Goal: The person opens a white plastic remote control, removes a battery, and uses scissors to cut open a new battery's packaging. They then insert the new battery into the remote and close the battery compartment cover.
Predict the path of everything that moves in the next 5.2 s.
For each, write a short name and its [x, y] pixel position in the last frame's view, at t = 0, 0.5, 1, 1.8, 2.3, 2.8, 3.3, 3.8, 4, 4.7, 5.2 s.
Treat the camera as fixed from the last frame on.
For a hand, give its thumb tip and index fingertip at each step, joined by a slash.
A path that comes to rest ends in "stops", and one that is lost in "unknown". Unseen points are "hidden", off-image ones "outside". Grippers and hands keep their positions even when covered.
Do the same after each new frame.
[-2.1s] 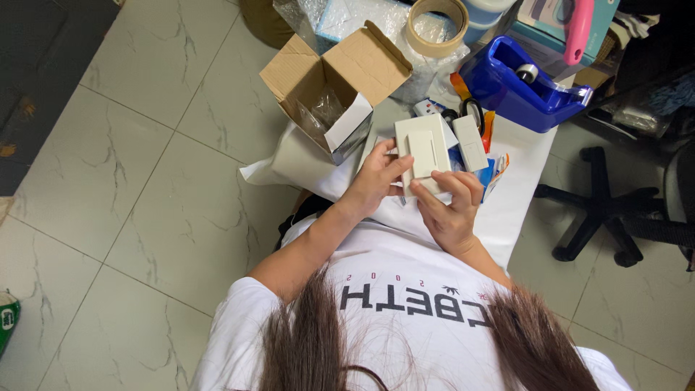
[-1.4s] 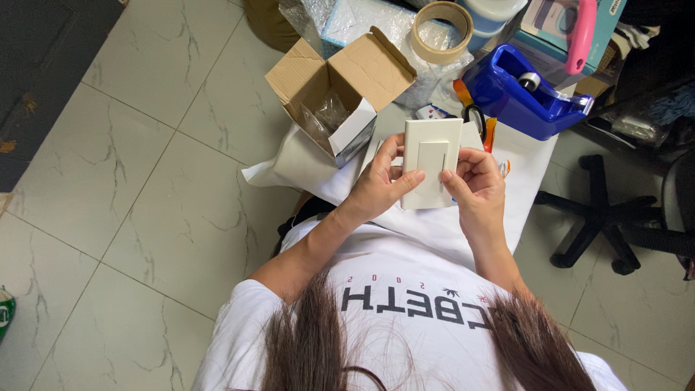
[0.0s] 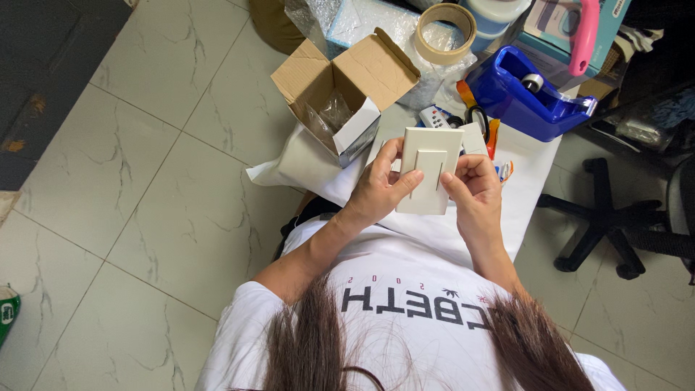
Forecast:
white single-rocker wall switch: [429, 171] [429, 172] [429, 172] [426, 172] [431, 167] [444, 167] [430, 173] [437, 196] [437, 196] hidden hidden
white double-rocker wall switch: hidden hidden hidden hidden hidden [384, 159] [393, 159] [413, 152] [422, 161] [426, 169] [426, 170]
left hand: [418, 174]/[416, 147] [419, 174]/[419, 146] [418, 173]/[417, 148] [415, 170]/[414, 146] [407, 162]/[413, 135] [390, 190]/[369, 149] [393, 176]/[375, 149] [399, 163]/[394, 144] [407, 164]/[400, 152] [423, 181]/[401, 153] [428, 191]/[402, 152]
right hand: [444, 176]/[454, 165] [443, 176]/[456, 165] [440, 179]/[454, 167] [439, 180]/[451, 167] [449, 170]/[456, 162] [465, 169]/[468, 162] [441, 171]/[449, 167] [447, 159]/[437, 149] [450, 157]/[443, 152] [444, 164]/[448, 158] [455, 162]/[449, 156]

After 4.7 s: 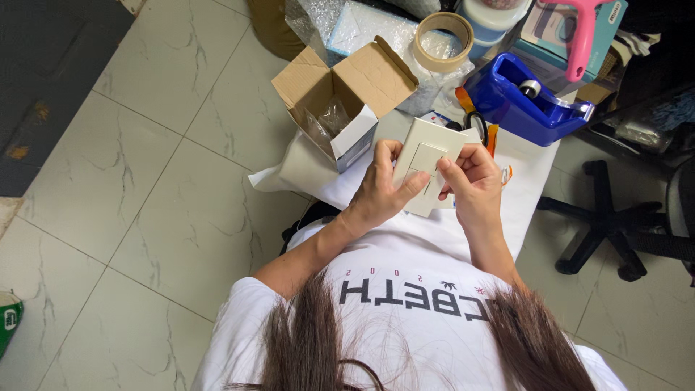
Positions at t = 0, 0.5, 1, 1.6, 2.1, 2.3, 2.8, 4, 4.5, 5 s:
left hand: [424, 179]/[402, 152] [429, 189]/[403, 151] [413, 165]/[399, 151] [422, 189]/[407, 156] [429, 194]/[405, 154] [428, 192]/[406, 153] [418, 179]/[405, 155] [417, 174]/[405, 155] [417, 187]/[406, 155] [421, 193]/[409, 156]
right hand: [444, 162]/[448, 156] [455, 160]/[449, 154] [445, 164]/[443, 158] [451, 163]/[451, 155] [461, 163]/[450, 157] [457, 166]/[448, 159] [458, 166]/[449, 161] [434, 187]/[444, 154] [439, 183]/[445, 155] [450, 175]/[450, 158]

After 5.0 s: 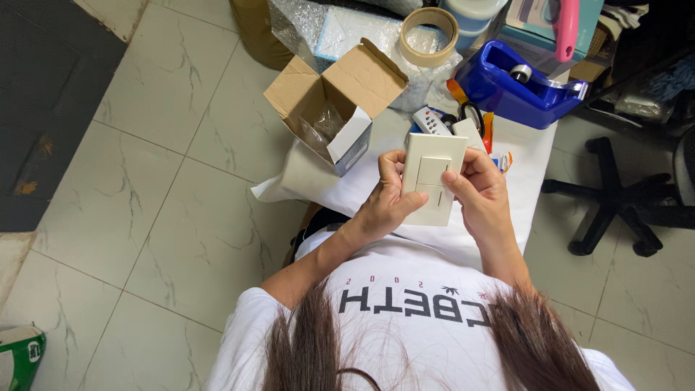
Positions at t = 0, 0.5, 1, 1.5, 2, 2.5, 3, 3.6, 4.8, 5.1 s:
white double-rocker wall switch: [431, 179] [429, 178] [422, 178] [442, 176] [456, 170] [443, 159] [417, 162] [401, 151] [391, 147] [391, 147]
left hand: [423, 196]/[408, 160] [421, 191]/[406, 156] [411, 175]/[403, 156] [430, 187]/[418, 155] [442, 185]/[431, 152] [422, 156]/[418, 142] [402, 157]/[397, 141] [413, 184]/[395, 141] [446, 168]/[444, 119] [443, 166]/[442, 124]
right hand: [450, 176]/[449, 158] [435, 196]/[444, 154] [431, 197]/[439, 156] [448, 196]/[458, 156] [470, 169]/[471, 151] [469, 173]/[468, 142] [428, 185]/[464, 140] [442, 180]/[480, 134] [458, 176]/[477, 136] [457, 177]/[473, 139]

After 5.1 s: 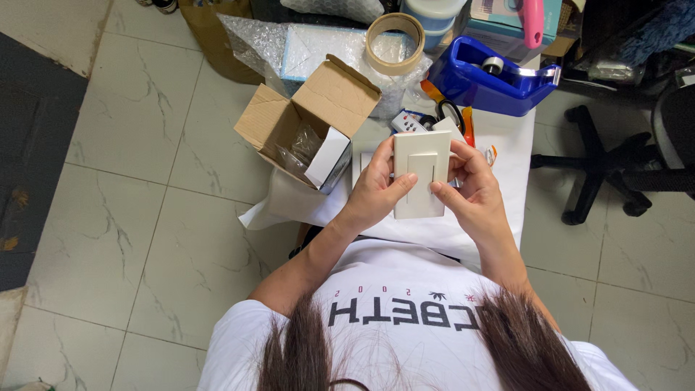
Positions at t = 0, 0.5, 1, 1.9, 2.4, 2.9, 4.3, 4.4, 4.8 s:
white single-rocker wall switch: [421, 174] [416, 177] [415, 181] [409, 182] [413, 180] [430, 172] [426, 176] stops
white double-rocker wall switch: [366, 167] [366, 167] [366, 167] [366, 167] [366, 167] [368, 168] [369, 176] [368, 179] [383, 182]
left hand: [416, 178]/[412, 135] [409, 185]/[405, 137] [409, 190]/[403, 141] [403, 188]/[394, 144] [384, 175]/[384, 144] [383, 198]/[364, 162] [361, 180]/[357, 155] [369, 177]/[350, 152] [386, 180]/[379, 162]
right hand: [432, 188]/[444, 148] [427, 189]/[435, 148] [427, 188]/[435, 150] [424, 185]/[428, 152] [439, 178]/[433, 157] [456, 169]/[449, 149] [445, 171]/[440, 156] [441, 173]/[436, 158] [435, 175]/[432, 160]

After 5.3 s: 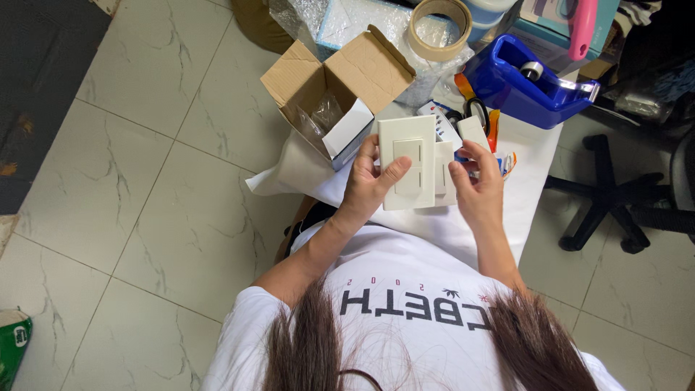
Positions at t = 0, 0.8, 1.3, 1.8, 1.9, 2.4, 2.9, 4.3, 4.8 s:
white double-rocker wall switch: [407, 162] [421, 173] [419, 177] [431, 174] [432, 174] [426, 174] [427, 173] [425, 174] [432, 174]
left hand: [407, 161]/[398, 139] [407, 163]/[411, 149] [410, 169]/[410, 154] [419, 190]/[416, 153] [418, 191]/[416, 155] [416, 184]/[414, 154] [417, 183]/[414, 153] [416, 171]/[414, 153] [420, 188]/[417, 150]
right hand: [452, 165]/[465, 143] [428, 191]/[443, 158] [440, 184]/[442, 160] [448, 176]/[453, 158] [449, 170]/[453, 156] [438, 184]/[446, 158] [449, 180]/[450, 160] [437, 191]/[446, 162] [444, 185]/[453, 159]

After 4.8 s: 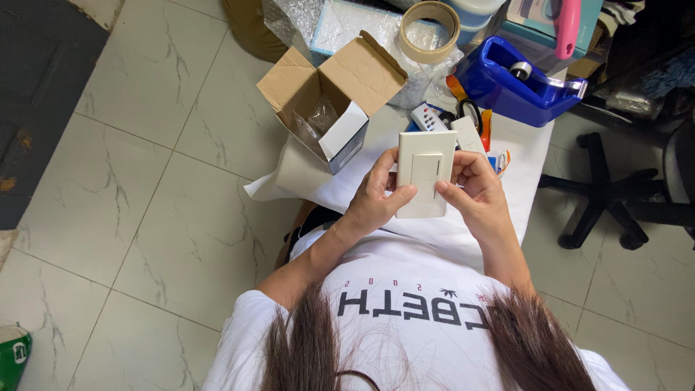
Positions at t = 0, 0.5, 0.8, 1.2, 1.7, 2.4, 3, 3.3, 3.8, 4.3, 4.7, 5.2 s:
left hand: [414, 189]/[410, 152] [417, 191]/[412, 152] [412, 185]/[409, 152] [410, 174]/[406, 155] [413, 190]/[406, 156] [411, 187]/[405, 153] [406, 179]/[403, 157] [410, 190]/[404, 153] [413, 190]/[410, 154] [412, 177]/[407, 160] [413, 195]/[407, 155] [410, 193]/[405, 155]
right hand: [438, 186]/[445, 160] [443, 172]/[449, 163] [431, 192]/[444, 159] [428, 195]/[439, 165] [434, 185]/[443, 162] [428, 190]/[439, 160] [427, 195]/[436, 163] [430, 193]/[439, 159] [437, 175]/[444, 159] [434, 184]/[441, 165] [442, 178]/[446, 158] [429, 192]/[441, 161]

